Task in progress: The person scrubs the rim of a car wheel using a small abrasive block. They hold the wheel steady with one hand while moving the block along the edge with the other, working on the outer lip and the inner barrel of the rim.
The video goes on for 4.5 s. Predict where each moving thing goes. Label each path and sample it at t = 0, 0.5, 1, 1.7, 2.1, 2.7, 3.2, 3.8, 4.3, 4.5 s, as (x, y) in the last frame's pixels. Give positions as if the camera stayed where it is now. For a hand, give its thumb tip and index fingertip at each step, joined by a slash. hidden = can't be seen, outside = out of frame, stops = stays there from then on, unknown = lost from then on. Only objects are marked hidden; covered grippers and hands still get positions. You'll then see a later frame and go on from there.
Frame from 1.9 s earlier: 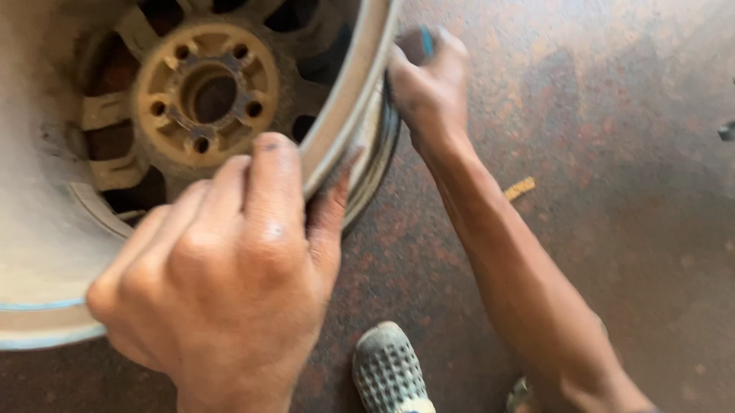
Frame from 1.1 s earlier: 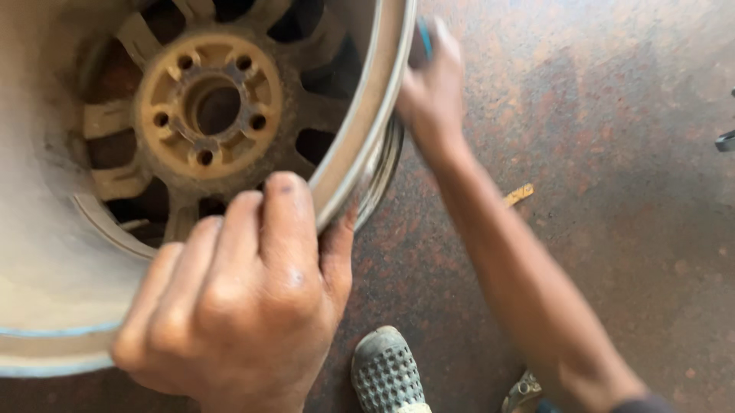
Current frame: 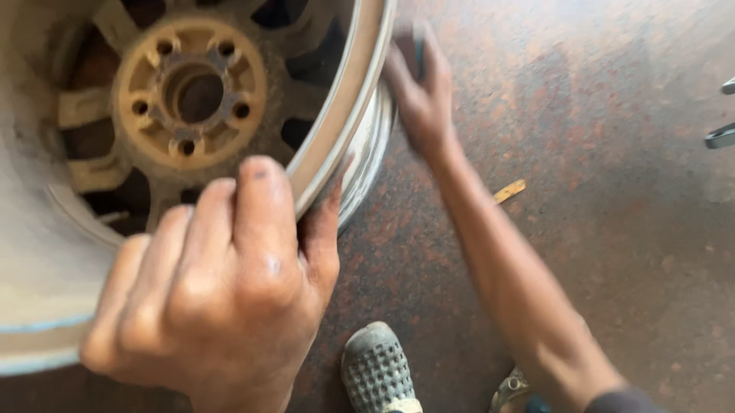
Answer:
alloy car wheel rim: (191, 93) (176, 90) (170, 98) (159, 99) (180, 100) (129, 136) (143, 142) (130, 114) (145, 118) (159, 109)
brown and teal abrasive block: (409, 55) (398, 131) (407, 41) (411, 65) (416, 60) (390, 151) (402, 104) (407, 136) (409, 97) (412, 139)
left hand: (298, 172)/(249, 172) (294, 205)/(242, 191) (297, 202)/(246, 209) (303, 170)/(240, 193) (312, 169)/(245, 190) (184, 290)/(74, 353) (280, 201)/(220, 272) (280, 195)/(206, 249) (291, 217)/(216, 255) (291, 219)/(217, 247)
right hand: (379, 68)/(382, 66) (380, 109)/(392, 88) (370, 43)/(377, 41) (382, 74)/(392, 86) (384, 71)/(390, 69) (362, 146)/(380, 149) (373, 96)/(389, 106) (380, 131)/(392, 128) (374, 86)/(382, 89) (382, 119)/(391, 117)

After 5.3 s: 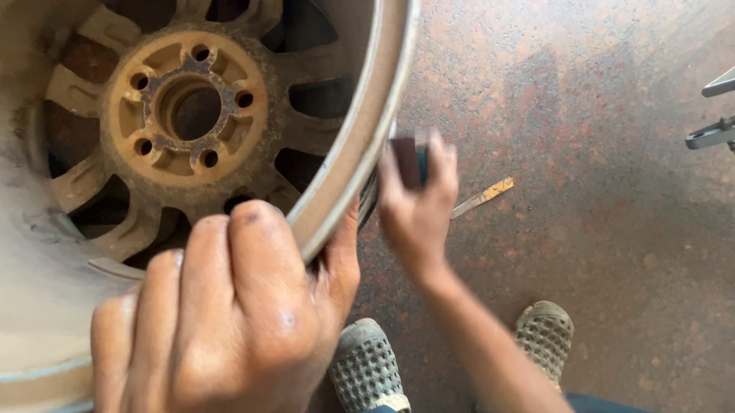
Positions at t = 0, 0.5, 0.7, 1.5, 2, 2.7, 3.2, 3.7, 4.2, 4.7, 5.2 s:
alloy car wheel rim: (186, 109) (173, 114) (159, 117) (191, 109) (184, 132) (167, 118) (157, 135) (190, 119) (196, 93) (208, 82) (200, 122)
brown and teal abrasive block: (408, 162) (425, 75) (400, 167) (410, 133) (415, 99) (423, 122) (422, 148) (423, 88) (414, 155) (429, 58) (416, 101)
left hand: (323, 194)/(247, 248) (301, 206)/(247, 250) (293, 202)/(236, 235) (276, 252)/(200, 298) (290, 237)/(203, 314) (303, 217)/(204, 294) (321, 221)/(207, 305) (306, 231)/(210, 297) (294, 254)/(202, 310) (264, 248)/(200, 274) (300, 260)/(193, 301)
right hand: (389, 123)/(405, 106) (398, 83)/(404, 85) (384, 138)/(398, 148) (385, 126)/(401, 134) (388, 93)/(406, 99) (393, 105)/(408, 113) (389, 143)/(399, 152) (394, 83)/(394, 88) (392, 148)/(393, 136) (403, 61)/(416, 53) (391, 93)/(412, 78)

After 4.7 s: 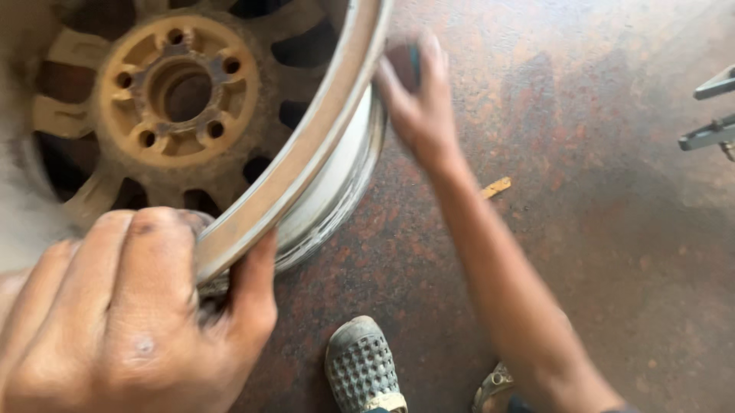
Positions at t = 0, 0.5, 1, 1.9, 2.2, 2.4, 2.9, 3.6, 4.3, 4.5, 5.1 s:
alloy car wheel rim: (178, 89) (170, 126) (142, 108) (117, 143) (137, 139) (126, 129) (147, 116) (128, 122) (102, 117) (105, 129) (104, 156)
brown and teal abrasive block: (403, 65) (393, 107) (405, 146) (403, 145) (398, 178) (394, 198) (414, 103) (406, 97) (398, 89) (398, 165) (404, 107)
left hand: (237, 246)/(173, 270) (271, 255)/(165, 295) (276, 259)/(178, 297) (272, 253)/(163, 311) (285, 274)/(192, 324) (279, 262)/(188, 311) (289, 272)/(192, 309) (248, 255)/(143, 311) (273, 221)/(176, 289) (279, 204)/(184, 267) (228, 257)/(154, 280)
right hand: (379, 69)/(391, 62) (367, 99)/(389, 85) (374, 137)/(392, 149) (366, 142)/(376, 136) (374, 107)/(387, 85) (369, 181)/(375, 175) (385, 99)/(384, 79) (377, 48)/(377, 30) (360, 90)/(363, 84) (369, 142)/(377, 145) (374, 114)/(382, 121)

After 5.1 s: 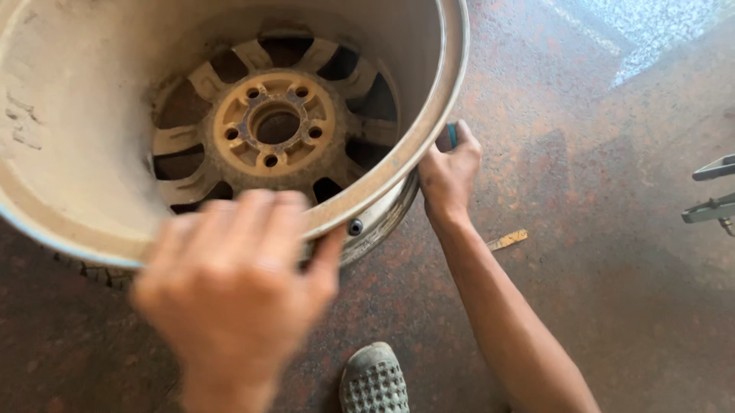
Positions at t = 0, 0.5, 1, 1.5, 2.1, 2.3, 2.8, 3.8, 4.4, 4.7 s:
alloy car wheel rim: (273, 123) (278, 121) (300, 103) (297, 116) (301, 119) (307, 107) (292, 113) (293, 114) (298, 121) (299, 115)
brown and teal abrasive block: (447, 137) (431, 185) (439, 145) (434, 141) (471, 146) (469, 160) (433, 160) (440, 170) (439, 130) (438, 112)
left hand: (333, 208)/(276, 218) (374, 183)/(318, 215) (368, 199)/(319, 227) (383, 176)/(320, 233) (385, 181)/(316, 207) (395, 205)/(320, 233) (371, 199)/(312, 219) (365, 197)/(305, 213) (358, 212)/(301, 237) (357, 205)/(302, 224)
right hand: (422, 139)/(427, 146) (407, 161)/(412, 163) (415, 138)/(425, 151) (411, 131)/(418, 135) (471, 148)/(466, 127) (453, 176)/(444, 166) (417, 147)/(432, 123) (410, 168)/(418, 156) (411, 116)/(421, 93) (412, 122)/(422, 104)

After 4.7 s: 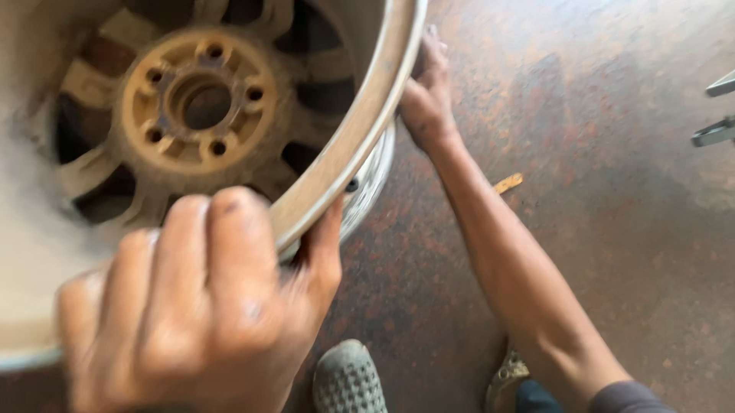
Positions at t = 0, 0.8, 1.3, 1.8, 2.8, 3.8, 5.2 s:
alloy car wheel rim: (200, 103) (201, 103) (187, 94) (190, 101) (180, 146) (214, 129) (191, 113)
brown and teal abrasive block: (418, 63) (417, 69) (417, 129) (414, 131) (406, 136) (424, 122) (418, 139)
left hand: (308, 214)/(231, 256) (303, 222)/(221, 255) (305, 203)/(221, 252) (304, 196)/(223, 250) (298, 258)/(216, 313) (239, 337)/(160, 325) (308, 230)/(217, 276)
right hand: (387, 80)/(398, 55) (376, 63)/(394, 35) (388, 129)/(399, 115) (375, 67)/(388, 42) (379, 129)/(391, 147) (405, 126)/(416, 135) (390, 129)/(410, 144)

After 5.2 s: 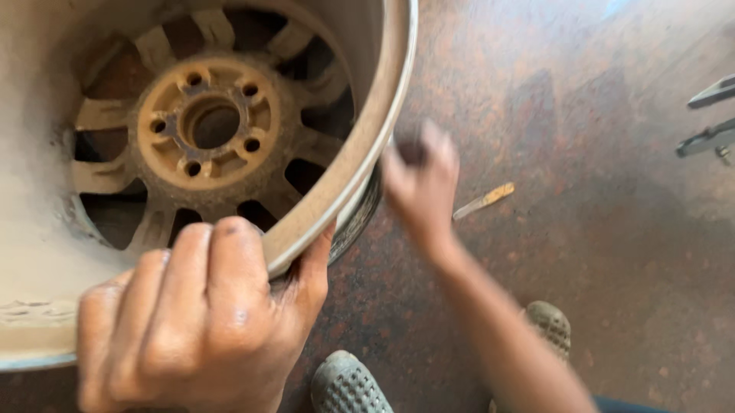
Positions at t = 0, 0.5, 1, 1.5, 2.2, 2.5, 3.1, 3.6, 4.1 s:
alloy car wheel rim: (210, 122) (231, 126) (223, 123) (206, 130) (205, 152) (220, 136) (230, 149) (230, 135) (232, 124)
brown and teal abrasive block: (410, 149) (414, 72) (413, 143) (405, 164) (400, 182) (397, 191) (390, 178) (384, 166) (373, 132)
left hand: (311, 225)/(229, 265) (318, 254)/(245, 276) (327, 228)/(244, 253) (316, 229)/(236, 271) (339, 228)/(254, 268) (260, 279)/(180, 283) (315, 227)/(238, 287) (309, 216)/(227, 274) (301, 156)/(292, 168)
right hand: (383, 140)/(402, 154) (379, 77)/(386, 57) (382, 138)/(388, 128) (417, 163)/(387, 143) (419, 168)/(393, 149) (424, 189)/(391, 156) (396, 150)/(380, 107) (390, 181)/(379, 135) (376, 167)/(371, 112)

